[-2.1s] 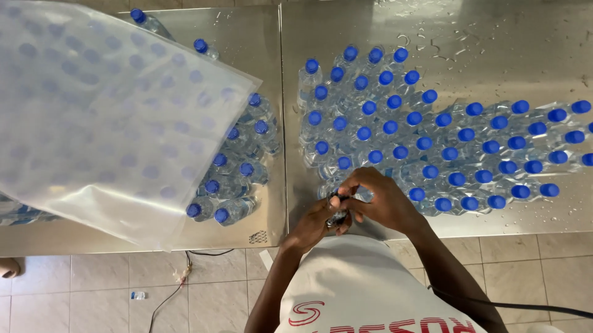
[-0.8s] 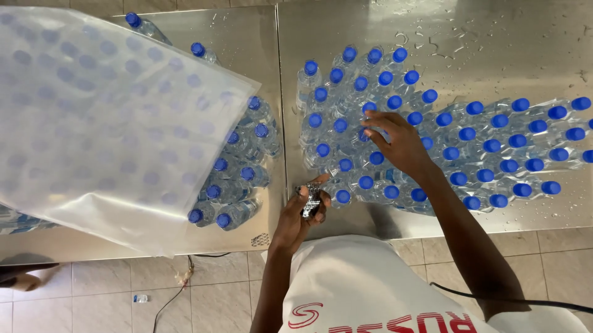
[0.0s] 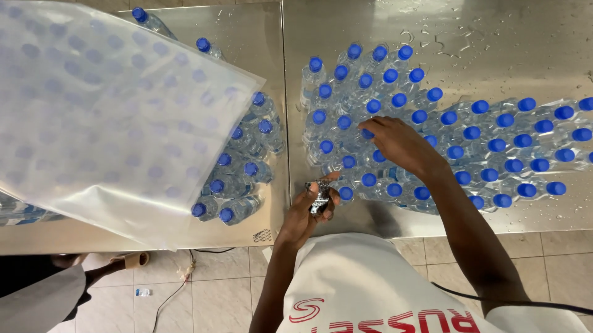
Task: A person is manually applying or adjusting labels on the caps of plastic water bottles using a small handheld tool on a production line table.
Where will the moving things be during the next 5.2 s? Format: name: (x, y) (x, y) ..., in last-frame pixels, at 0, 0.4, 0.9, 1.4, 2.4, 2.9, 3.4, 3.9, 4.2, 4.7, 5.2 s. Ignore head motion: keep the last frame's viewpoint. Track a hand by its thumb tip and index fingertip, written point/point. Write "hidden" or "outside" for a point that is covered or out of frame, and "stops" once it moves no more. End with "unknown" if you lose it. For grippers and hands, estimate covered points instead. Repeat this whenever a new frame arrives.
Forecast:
bundle of clear printed cap seals: (320, 198) (330, 197) (331, 202) (314, 199) (316, 191) (320, 193) (318, 194) (348, 203) (359, 207) (354, 190) (404, 189)
clear plastic cap seal: hidden hidden (361, 141) (372, 95) (374, 103) stops
clear plastic cap seal: hidden hidden hidden hidden hidden hidden hidden hidden hidden (360, 157) (386, 47)
left hand: (313, 179)/(339, 188) (326, 181)/(348, 186) (329, 183)/(349, 178) (309, 185)/(329, 174) (309, 174)/(330, 169) (315, 178)/(335, 170) (311, 178)/(330, 170) (346, 197)/(364, 197) (365, 200)/(381, 203) (351, 179)/(373, 172) (407, 180)/(431, 176)
right hand: (374, 140)/(362, 130) (348, 184)/(346, 167) (366, 151)/(364, 134) (379, 94)/(371, 87) (383, 107)/(379, 103) (375, 114)/(373, 109) (377, 115)/(376, 99) (357, 209)/(356, 186) (363, 211)/(362, 196) (374, 165)/(370, 139) (395, 53)/(394, 46)

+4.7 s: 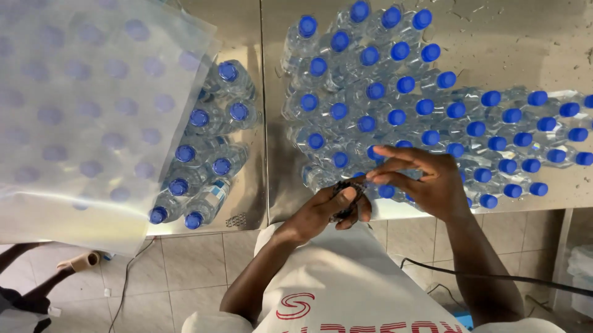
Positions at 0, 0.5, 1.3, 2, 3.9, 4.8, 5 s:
bundle of clear printed cap seals: (347, 200) (406, 208) (384, 213) (358, 197) (333, 193) (316, 223) (322, 231)
clear plastic cap seal: (366, 179) (410, 20) (402, 47) (400, 51) hidden hidden hidden
left hand: (346, 189)/(370, 179) (415, 205)/(437, 193) (393, 211)/(407, 194) (360, 190)/(381, 179) (333, 177)/(356, 160) (307, 210)/(329, 188) (319, 226)/(341, 208)
right hand: (377, 179)/(376, 148) (416, 26)/(416, 15) (399, 66)/(417, 35) (369, 201)/(366, 161) (419, 30)/(418, 10) (380, 137)/(369, 100) (355, 211)/(340, 174)

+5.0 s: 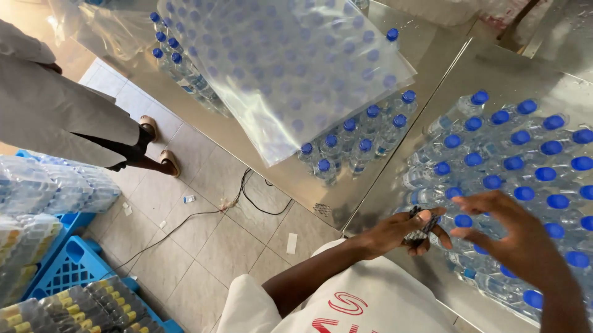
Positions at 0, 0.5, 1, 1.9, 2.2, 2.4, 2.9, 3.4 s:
bundle of clear printed cap seals: (420, 228) (431, 255) (420, 250) (392, 223) (391, 230) (388, 230) (383, 229) (389, 228)
clear plastic cap seal: hidden hidden (484, 233) (446, 206) (445, 206) (440, 211) (438, 219) (438, 221)
left hand: (427, 215)/(443, 226) (447, 250)/(450, 283) (438, 234)/(456, 242) (401, 208)/(414, 210) (400, 213)/(414, 214) (396, 212)/(410, 213) (388, 213)/(402, 213) (395, 211)/(412, 212)
right hand: (458, 230)/(458, 199) (447, 254)/(450, 236) (489, 242)/(499, 229) (452, 215)/(451, 204) (452, 214)/(451, 205) (448, 216)/(447, 206) (436, 228)/(442, 226) (437, 228)/(443, 228)

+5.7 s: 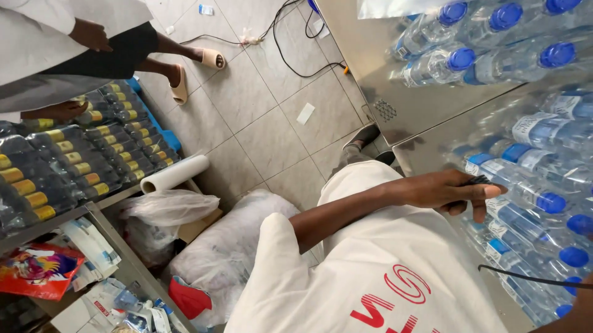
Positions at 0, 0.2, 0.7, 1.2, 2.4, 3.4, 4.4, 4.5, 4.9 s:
bundle of clear printed cap seals: (471, 186) (473, 190) (475, 201) (501, 188) (524, 196) (576, 232) outside outside (579, 201)
clear plastic cap seal: hidden (579, 226) (560, 219) (560, 222) hidden hidden hidden hidden hidden
clear plastic cap seal: hidden hidden hidden hidden hidden (571, 251) outside outside outside
left hand: (494, 192)/(501, 203) (493, 196)/(480, 222) (500, 205)/(505, 233) (530, 189)/(500, 230) (545, 201)/(557, 217) outside outside outside outside
right hand: (591, 232)/(592, 220) (588, 236)/outside (544, 221)/(566, 216) (545, 224)/(557, 207) unknown

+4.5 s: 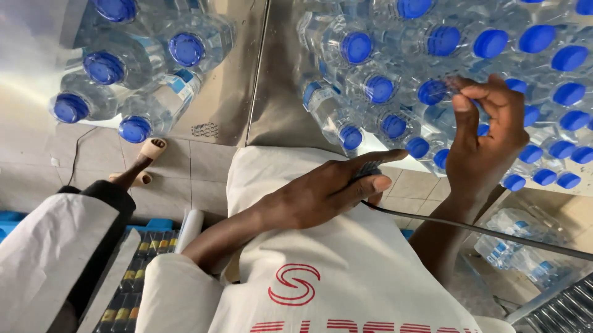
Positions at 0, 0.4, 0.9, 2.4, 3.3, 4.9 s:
bundle of clear printed cap seals: (367, 172) (334, 177) (332, 187) (306, 174) (322, 181) (272, 202)
clear plastic cap seal: (448, 87) (428, 96) hidden hidden hidden hidden
left hand: (383, 179)/(403, 151) (344, 191)/(377, 151) (333, 167)/(375, 158) (319, 169)/(348, 130) (335, 182)/(363, 123) (258, 202)/(303, 160)
right hand: (459, 93)/(468, 96) (428, 111)/(432, 112) (375, 182)/(393, 155) (475, 33)/(481, 12) (401, 146)/(420, 103) unknown

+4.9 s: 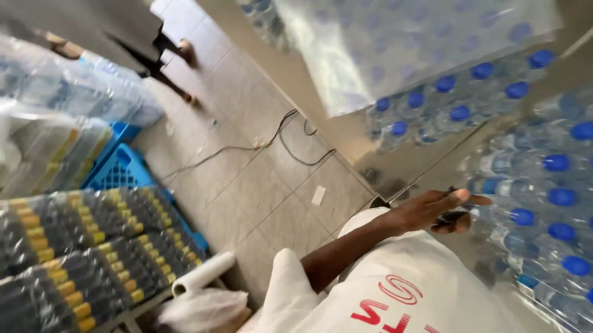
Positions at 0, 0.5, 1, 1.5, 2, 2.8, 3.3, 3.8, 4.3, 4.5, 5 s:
bundle of clear printed cap seals: (452, 213) (471, 219) (502, 236) (508, 256) (492, 228) (508, 184) (518, 179) (514, 178) (539, 189) (550, 205) (536, 268)
left hand: (465, 194)/(488, 202) (484, 205)/(511, 213) (522, 221)/(517, 259) (551, 241)/(530, 277) (515, 202)/(523, 248) (528, 165)/(538, 190) (540, 158)/(549, 188) (538, 155)/(546, 184) (563, 168)/(573, 198) (588, 188)/(592, 200) (547, 270)/(543, 289)

